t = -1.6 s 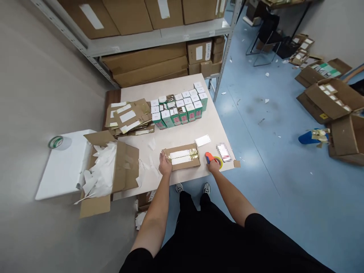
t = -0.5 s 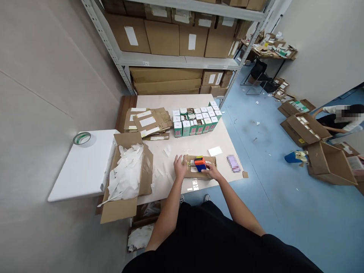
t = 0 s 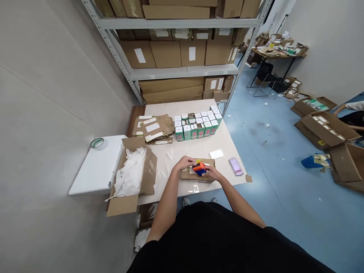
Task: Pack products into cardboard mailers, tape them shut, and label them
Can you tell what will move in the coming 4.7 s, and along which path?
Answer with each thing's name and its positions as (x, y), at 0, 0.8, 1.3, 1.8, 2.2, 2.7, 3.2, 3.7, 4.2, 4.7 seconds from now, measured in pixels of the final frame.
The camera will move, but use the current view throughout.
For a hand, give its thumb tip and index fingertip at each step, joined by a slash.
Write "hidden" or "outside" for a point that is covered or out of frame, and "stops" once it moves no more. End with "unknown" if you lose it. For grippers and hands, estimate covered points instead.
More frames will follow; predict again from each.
small brown cardboard mailer box: (197, 171) (197, 171) (197, 171) (197, 171) (198, 169) (198, 168) (203, 169) (214, 168) (212, 167) (199, 167)
orange and blue tape dispenser: (200, 168) (203, 167) (209, 168) (203, 167) (203, 167) (204, 167) (209, 166) (233, 167) (244, 169) (216, 165)
left hand: (198, 164)/(196, 164) (194, 159)/(194, 163) (173, 159)/(175, 161) (174, 165)/(177, 167) (182, 166)/(184, 168) (184, 162)/(187, 165) (188, 164)/(187, 166) (198, 164)/(197, 166) (196, 163)/(196, 166) (180, 163)/(180, 165)
right hand: (201, 175)/(199, 169) (204, 167)/(206, 169) (209, 168)/(214, 170) (202, 165)/(210, 167) (201, 165)/(209, 167) (203, 165)/(210, 167) (209, 166)/(215, 166) (234, 167)/(241, 168) (243, 168)/(250, 170) (216, 164)/(223, 168)

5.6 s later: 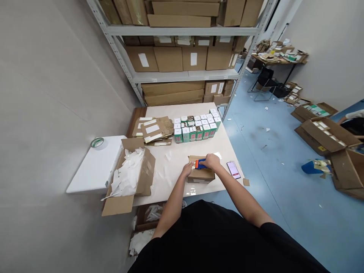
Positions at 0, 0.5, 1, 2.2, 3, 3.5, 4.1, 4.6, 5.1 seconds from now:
small brown cardboard mailer box: (201, 170) (210, 166) (201, 166) (203, 171) (205, 170) (200, 169) (184, 168) (186, 168) (197, 165)
orange and blue tape dispenser: (202, 164) (235, 166) (221, 166) (200, 167) (235, 169) (227, 168) (191, 162) (186, 161) (220, 160)
left hand: (193, 160)/(195, 163) (202, 158)/(203, 163) (191, 158)/(192, 163) (190, 166)/(189, 167) (192, 165)/(190, 166) (187, 165)/(187, 167) (171, 161)/(170, 161) (177, 159)/(179, 159) (190, 158)/(189, 157)
right hand: (200, 163)/(206, 160) (233, 165)/(241, 167) (220, 164)/(227, 168) (198, 168)/(203, 164) (234, 169)/(240, 169) (225, 167)/(232, 168) (189, 161)/(197, 161) (183, 162)/(190, 156) (217, 160)/(223, 158)

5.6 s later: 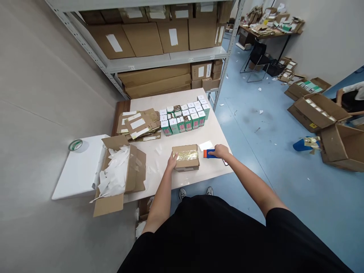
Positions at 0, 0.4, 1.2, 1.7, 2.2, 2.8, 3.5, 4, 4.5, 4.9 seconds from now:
small brown cardboard mailer box: (186, 158) (185, 158) (186, 157) (187, 157) (186, 148) stops
orange and blue tape dispenser: (211, 154) (210, 158) (214, 162) stops
white adhesive label: (206, 146) (206, 146) (206, 146) (206, 146) (206, 146) (205, 144) (205, 145) (199, 143) (190, 146) (176, 143)
left hand: (177, 152)/(175, 151) (177, 152)/(176, 152) (177, 153)/(176, 152) (178, 151)/(176, 147) (179, 158)/(176, 151) (202, 144)/(200, 139) (202, 144)/(200, 143) (197, 138)/(199, 139) (184, 144)/(186, 144) (168, 144)/(168, 146)
right hand: (208, 154)/(215, 151) (208, 157)/(212, 158) (201, 154)/(201, 152) (195, 148)/(194, 152) (192, 157)/(195, 152) (209, 145)/(208, 141) (210, 151)/(207, 148) (207, 144)/(204, 141) (198, 142)/(199, 143) (200, 141)/(201, 142)

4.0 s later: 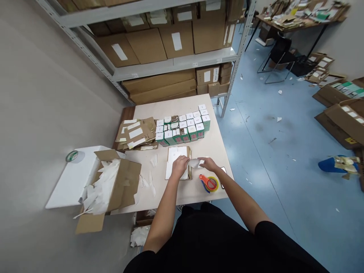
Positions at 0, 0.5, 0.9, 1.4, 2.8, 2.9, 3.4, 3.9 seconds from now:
white adhesive label: (194, 162) (181, 166) (166, 162) (152, 161) (156, 163) (157, 163) (168, 174) (180, 170)
left hand: (188, 160)/(191, 161) (171, 167)/(174, 167) (153, 167)/(153, 169) (147, 177)/(148, 174) (150, 182)/(153, 178) (152, 181)/(155, 177) (165, 181)/(168, 176) (183, 173)/(185, 168)
right hand: (201, 165)/(198, 161) (189, 164)/(191, 165) (191, 163)/(193, 164) (165, 175)/(166, 169) (157, 184)/(161, 182) (158, 183)/(162, 181) (165, 181)/(168, 179) (183, 173)/(183, 173)

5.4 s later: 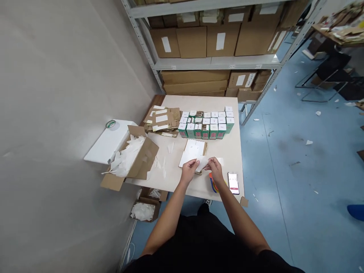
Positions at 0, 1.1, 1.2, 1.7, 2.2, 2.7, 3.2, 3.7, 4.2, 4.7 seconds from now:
white adhesive label: (201, 163) (74, 240) (71, 248) (73, 261) (71, 227) (125, 175) (178, 155) (189, 156) stops
white label backing paper: (205, 165) (116, 215) (116, 217) (116, 209) hidden hidden hidden hidden hidden hidden
left hand: (199, 161)/(200, 162) (64, 247)/(76, 243) (63, 252)/(75, 249) (69, 263)/(78, 260) (70, 232)/(77, 228) (137, 185)/(122, 179) (175, 163)/(169, 166) (184, 162)/(181, 162) (184, 165)/(184, 164) (185, 165)/(183, 165)
right hand: (207, 161)/(207, 164) (113, 214)/(119, 211) (115, 214)/(119, 212) (115, 208)/(116, 207) (92, 218)/(99, 218) (126, 182)/(130, 182) (182, 161)/(180, 163) (191, 164)/(195, 164) (191, 168)/(193, 168) (191, 169)/(194, 170)

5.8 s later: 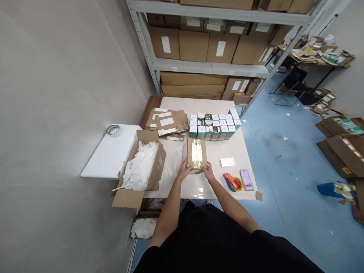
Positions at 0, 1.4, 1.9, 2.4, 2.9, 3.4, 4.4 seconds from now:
small brown cardboard mailer box: (197, 155) (154, 226) outside outside outside hidden hidden
left hand: (193, 165)/(187, 157) outside outside unknown
right hand: (203, 166)/(206, 161) (173, 261)/(168, 245) outside outside outside (185, 204)/(179, 193) (228, 174)/(229, 169)

